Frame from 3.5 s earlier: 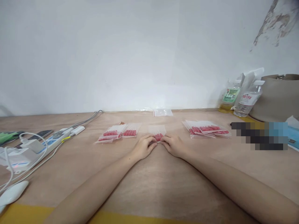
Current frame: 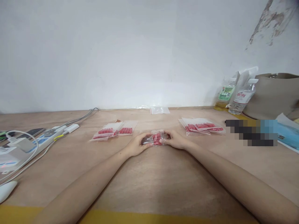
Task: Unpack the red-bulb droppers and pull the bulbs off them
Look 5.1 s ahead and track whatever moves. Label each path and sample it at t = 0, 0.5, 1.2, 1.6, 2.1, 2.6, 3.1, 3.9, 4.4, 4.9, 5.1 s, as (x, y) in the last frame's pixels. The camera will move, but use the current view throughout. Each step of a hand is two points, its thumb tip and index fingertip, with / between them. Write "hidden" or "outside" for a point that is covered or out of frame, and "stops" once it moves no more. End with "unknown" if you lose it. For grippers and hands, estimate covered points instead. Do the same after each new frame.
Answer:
clear zip bag: (154, 138) (153, 138) (154, 137) (153, 138) (148, 133) (148, 134) (150, 135) (151, 141) (152, 141) (151, 138) (149, 139)
bunch of red-bulb droppers: hidden hidden (161, 135) (163, 135) (181, 117) (175, 125) (177, 124) (179, 127) stops
bunch of red-bulb droppers: hidden hidden hidden hidden (150, 135) (151, 135) (152, 137) (155, 143) (161, 138) (176, 119) (173, 121)
left hand: (152, 145)/(153, 134) (152, 145)/(154, 134) (151, 144)/(152, 135) (151, 143)/(152, 135) (146, 136)/(144, 137) (144, 139)/(147, 137) (146, 141)/(149, 137) (148, 144)/(153, 138) (149, 147)/(154, 137) (148, 145)/(152, 139) (146, 141)/(146, 134)
right hand: (161, 141)/(157, 137) (159, 140)/(156, 134) (162, 136)/(162, 136) (163, 139)/(163, 137) (182, 118)/(181, 117) (173, 130)/(173, 129) (169, 132)/(169, 131) (158, 149)/(159, 144) (161, 144)/(160, 140) (179, 117)/(177, 115) (175, 123)/(171, 120)

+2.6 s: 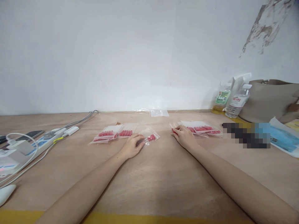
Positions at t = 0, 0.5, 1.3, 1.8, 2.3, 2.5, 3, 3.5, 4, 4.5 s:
clear zip bag: (149, 136) (150, 138) (151, 143) (152, 144) (151, 141) (149, 141) (146, 145) (120, 121) (116, 125) (112, 130)
clear zip bag: (127, 130) (127, 130) (127, 130) (127, 130) (127, 130) (127, 130) (127, 130) (127, 130) (128, 131) (139, 133)
bunch of red-bulb droppers: (151, 138) (152, 139) (155, 146) (161, 141) (175, 122) (173, 124) (171, 130) hidden hidden hidden
left hand: (145, 142)/(147, 140) (146, 143)/(149, 140) (149, 147)/(153, 141) (149, 150)/(154, 139) (148, 147)/(152, 142) (146, 144)/(147, 137) (139, 142)/(138, 140) (115, 123)/(115, 121) (124, 138)/(127, 136) (148, 140)/(148, 139)
right hand: (173, 133)/(172, 132) (168, 135)/(169, 134) (159, 151)/(159, 147) (161, 146)/(160, 142) (178, 120)/(177, 118) (175, 126)/(171, 123) (170, 136)/(170, 134) (171, 135)/(170, 133) (172, 135)/(170, 135) (168, 138)/(166, 139)

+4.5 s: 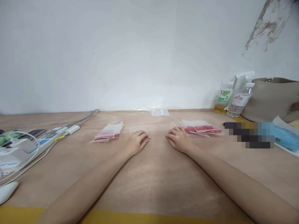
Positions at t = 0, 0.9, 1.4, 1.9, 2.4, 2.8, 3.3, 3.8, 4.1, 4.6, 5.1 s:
clear zip bag: (139, 132) (148, 131) (148, 132) (149, 132) (149, 132) (150, 142) stops
left hand: (148, 139)/(149, 138) (153, 140)/(152, 141) (154, 141)/(152, 142) (152, 140)/(153, 142) (151, 138)/(153, 141) (146, 136)/(149, 132) (149, 146)/(153, 137) (149, 145)/(152, 136) (148, 144)/(150, 136) stops
right hand: (169, 137)/(167, 138) (158, 138)/(157, 140) (158, 139)/(158, 142) (157, 140)/(157, 141) (154, 140)/(155, 143) (162, 144)/(163, 147) (160, 147)/(158, 137) (155, 150)/(155, 140) (156, 146)/(156, 142) (158, 145)/(156, 140) (159, 146)/(158, 141)

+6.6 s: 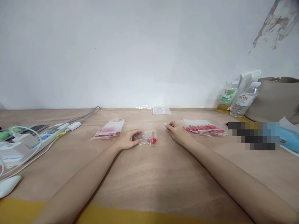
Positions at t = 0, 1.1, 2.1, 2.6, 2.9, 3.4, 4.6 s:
bunch of red-bulb droppers: (152, 141) (152, 141) (160, 132) (169, 129) (165, 125) stops
red-bulb dropper: hidden (153, 130) (147, 123) (147, 122) (159, 126) stops
left hand: (142, 140)/(143, 133) (143, 143)/(146, 133) (148, 127)/(149, 126) (148, 125)/(150, 124) (159, 130)/(162, 127) (159, 129)/(161, 126) (146, 140)/(148, 133)
right hand: (169, 129)/(165, 127) (153, 145)/(152, 141) (161, 136)/(160, 131) (170, 124)/(166, 122) (165, 131)/(160, 127) (170, 132)/(169, 131) (160, 140)/(160, 137)

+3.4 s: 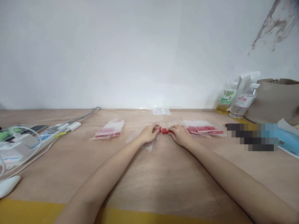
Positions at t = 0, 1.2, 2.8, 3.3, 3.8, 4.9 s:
clear zip bag: (144, 141) (148, 144) (119, 117) (114, 123) stops
clear zip bag: hidden (104, 133) hidden hidden (99, 132) (148, 137)
left hand: (159, 130)/(160, 126) (145, 141)/(147, 134) (111, 121)/(113, 120) unknown
right hand: (169, 132)/(168, 131) (159, 140)/(159, 138) (158, 140)/(158, 133) (158, 140)/(158, 135) (158, 140)/(158, 136) (157, 145)/(155, 147)

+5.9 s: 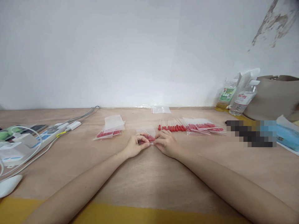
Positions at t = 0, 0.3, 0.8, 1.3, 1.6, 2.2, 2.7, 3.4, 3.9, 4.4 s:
clear zip bag: (146, 136) (146, 136) (148, 140) (148, 145) (148, 144) stops
bunch of red-bulb droppers: hidden hidden hidden hidden hidden (153, 142) (159, 134) (166, 123) (163, 125) (168, 125)
left hand: (150, 144)/(149, 145) (151, 142)/(153, 144) (146, 135)/(148, 134) (146, 150)/(151, 139) (147, 147)/(150, 138) (148, 150)/(147, 137) (147, 147)/(146, 137) stops
right hand: (155, 143)/(154, 145) (154, 141)/(153, 144) (156, 148)/(155, 149) (156, 146)/(154, 138) (155, 150)/(154, 137) (153, 150)/(150, 142) (160, 135)/(160, 134) (167, 124)/(165, 124) (160, 127)/(163, 124) (156, 142)/(154, 140)

